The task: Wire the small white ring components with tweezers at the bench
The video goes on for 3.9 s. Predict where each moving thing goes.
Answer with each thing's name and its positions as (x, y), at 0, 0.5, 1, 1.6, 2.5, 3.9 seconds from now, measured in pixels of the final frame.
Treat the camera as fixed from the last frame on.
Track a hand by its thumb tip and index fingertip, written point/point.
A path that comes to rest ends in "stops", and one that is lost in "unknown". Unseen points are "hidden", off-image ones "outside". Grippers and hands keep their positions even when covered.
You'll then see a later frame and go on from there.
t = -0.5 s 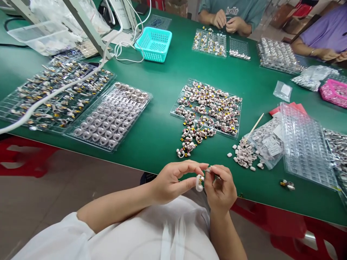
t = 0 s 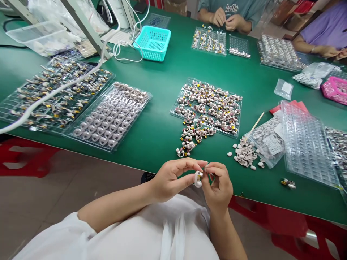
white ring component: (198, 179) (200, 179) (197, 171) (198, 170) (201, 171) (201, 175)
metal tweezers: (212, 176) (216, 173) (215, 180) (218, 175) (219, 174) (211, 176)
left hand: (197, 177)/(202, 173) (198, 177)/(204, 174) (201, 169)/(202, 168) (200, 170)/(201, 167) (201, 169)/(206, 165) (199, 173)/(206, 170)
right hand: (205, 174)/(206, 172) (207, 171)/(209, 168) (205, 174)/(206, 172) (204, 173)/(206, 170) (205, 171)/(207, 168) (203, 174)/(201, 167)

